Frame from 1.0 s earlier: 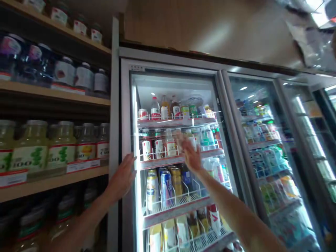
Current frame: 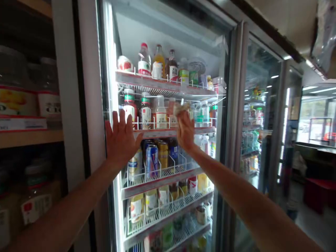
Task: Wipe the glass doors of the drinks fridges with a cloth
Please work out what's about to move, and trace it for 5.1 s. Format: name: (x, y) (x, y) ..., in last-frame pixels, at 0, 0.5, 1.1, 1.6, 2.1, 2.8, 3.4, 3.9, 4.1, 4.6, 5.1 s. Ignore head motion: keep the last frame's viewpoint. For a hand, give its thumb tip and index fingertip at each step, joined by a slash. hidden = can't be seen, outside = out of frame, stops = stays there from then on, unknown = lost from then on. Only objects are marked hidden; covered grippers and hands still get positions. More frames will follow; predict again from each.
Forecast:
beige patterned cleaning cloth: (181, 111) (189, 99) (204, 104) (203, 102) (202, 103) (217, 103) (183, 106) (157, 108) (125, 86) (117, 78) (123, 74)
left hand: (142, 133)/(129, 115) (144, 135)/(133, 117) (140, 136)/(134, 119) (139, 136)/(133, 120) (139, 136)/(132, 117) (137, 136)/(132, 117) (183, 111)/(177, 99) (167, 122)/(172, 111) (147, 100)/(144, 88) (153, 94)/(151, 80) (157, 90)/(152, 72)
right hand: (183, 127)/(181, 117) (186, 115)/(186, 105) (191, 115)/(192, 105) (190, 115)/(191, 103) (194, 117)/(194, 106) (203, 116)/(204, 106) (190, 109)/(177, 108) (192, 96)/(186, 83) (202, 113)/(201, 104) stops

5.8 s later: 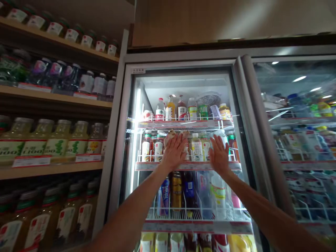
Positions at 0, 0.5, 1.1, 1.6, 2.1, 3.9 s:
beige patterned cleaning cloth: (172, 139) (168, 142) (216, 128) (202, 130) (191, 142) hidden
left hand: (188, 153)/(188, 140) (170, 151)/(169, 141) (154, 151)/(152, 140) (155, 152)/(152, 141) (155, 152)/(153, 141) (155, 188)/(155, 171)
right hand: (205, 149)/(204, 137) (173, 144)/(170, 132) (205, 135)/(204, 126) (206, 138)/(205, 128) (198, 147)/(192, 138) unknown

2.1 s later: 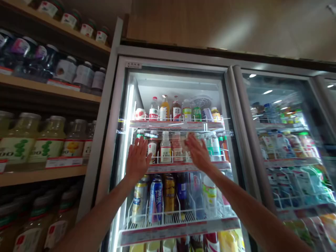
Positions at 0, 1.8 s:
left hand: (151, 154)/(149, 141) (151, 193)/(151, 174)

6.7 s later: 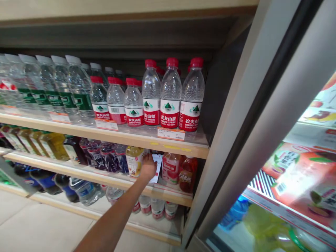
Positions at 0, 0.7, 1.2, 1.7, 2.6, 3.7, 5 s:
black smartphone: (155, 168) (155, 165) (192, 246) outside outside hidden hidden
left hand: (155, 162)/(152, 155) (157, 173)/(147, 166) outside outside unknown

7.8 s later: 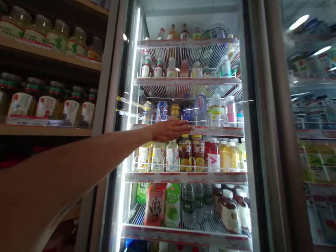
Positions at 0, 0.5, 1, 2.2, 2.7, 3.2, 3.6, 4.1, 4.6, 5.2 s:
beige patterned cleaning cloth: (186, 129) (187, 110) (252, 118) (212, 132) (191, 117) (149, 121) (166, 131) (209, 144) (237, 155) (251, 171)
left hand: (176, 133)/(188, 129) (181, 129)/(188, 111) (165, 131)/(169, 103) (168, 148)/(173, 122) (143, 144)/(151, 118) (113, 151)/(131, 130) (132, 153)/(147, 132) (163, 165)/(173, 140) (174, 166)/(183, 136) (173, 166)/(183, 137)

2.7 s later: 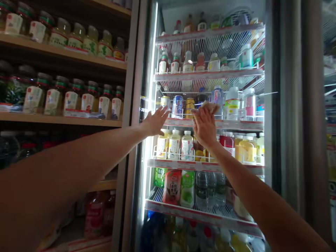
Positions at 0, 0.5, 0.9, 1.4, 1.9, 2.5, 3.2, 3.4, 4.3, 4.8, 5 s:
beige patterned cleaning cloth: (208, 110) (168, 114) (184, 123) (224, 135) (252, 146) (266, 161) (256, 147) (255, 146) (244, 132) (240, 128) (219, 143)
left hand: (163, 134)/(169, 111) (139, 139)/(152, 122) (154, 141)/(166, 123) (180, 153)/(189, 131) (190, 154)/(199, 128) stops
right hand: (193, 126)/(190, 113) (161, 131)/(154, 121) (174, 144)/(168, 135) (212, 152)/(208, 140) (236, 159)/(236, 147) (247, 170)/(248, 158) (237, 157)/(238, 146) (237, 156)/(238, 145) (225, 145)/(226, 132) (224, 142)/(223, 129) (214, 156)/(205, 147)

